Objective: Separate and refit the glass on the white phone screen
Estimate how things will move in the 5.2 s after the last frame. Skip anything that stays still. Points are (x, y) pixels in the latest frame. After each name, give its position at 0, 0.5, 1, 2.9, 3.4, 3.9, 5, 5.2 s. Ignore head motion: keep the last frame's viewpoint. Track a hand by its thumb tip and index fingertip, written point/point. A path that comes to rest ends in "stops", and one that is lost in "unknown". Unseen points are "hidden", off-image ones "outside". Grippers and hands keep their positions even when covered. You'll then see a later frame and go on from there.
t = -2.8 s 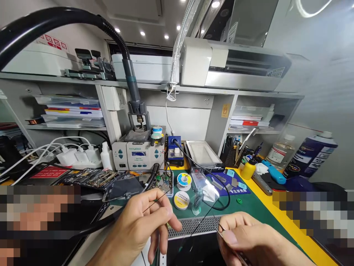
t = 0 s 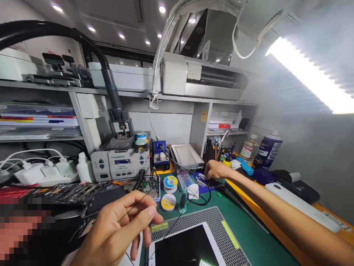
thin black adhesive strip: (136, 205) (130, 205) (137, 208) (129, 217) (129, 217) (129, 217) (121, 214) (123, 213)
razor blade: (206, 176) (219, 156) (189, 185) (160, 227) (158, 229) (159, 229) (172, 219) (162, 222)
left hand: (161, 203)/(159, 212) (156, 207)/(159, 211) (158, 217)/(161, 218) (152, 200)/(153, 225) (152, 200)/(157, 221) (151, 200)/(155, 223) (143, 193)/(149, 211) (143, 194)/(151, 211)
right hand: (203, 175)/(204, 173) (219, 153)/(222, 162) (194, 185)/(196, 190) (164, 229)/(168, 229) (163, 228)/(160, 237) (169, 222)/(164, 238) (176, 220)/(178, 217) (170, 217)/(163, 228)

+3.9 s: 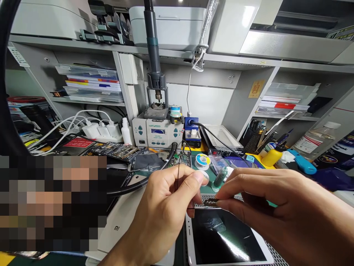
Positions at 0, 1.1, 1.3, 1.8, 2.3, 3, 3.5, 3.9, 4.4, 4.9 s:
thin black adhesive strip: (178, 181) (171, 177) (172, 176) (174, 181) stops
razor blade: (211, 202) (229, 197) (217, 196) (211, 201) (211, 207) (207, 207) (206, 208) (207, 208) (207, 207) (208, 205)
left hand: (204, 171)/(206, 195) (194, 161)/(198, 181) (195, 162)/(201, 182) (197, 168)/(200, 191) (200, 168)/(203, 193) (199, 170)/(194, 199) (198, 169)/(195, 196) (199, 171)/(201, 196) (197, 174)/(191, 201) (198, 172)/(191, 199)
right hand: (222, 198)/(219, 213) (237, 199)/(239, 198) (227, 194)/(221, 203) (220, 204)/(213, 212) (219, 203)/(222, 216) (219, 202)/(217, 214) stops

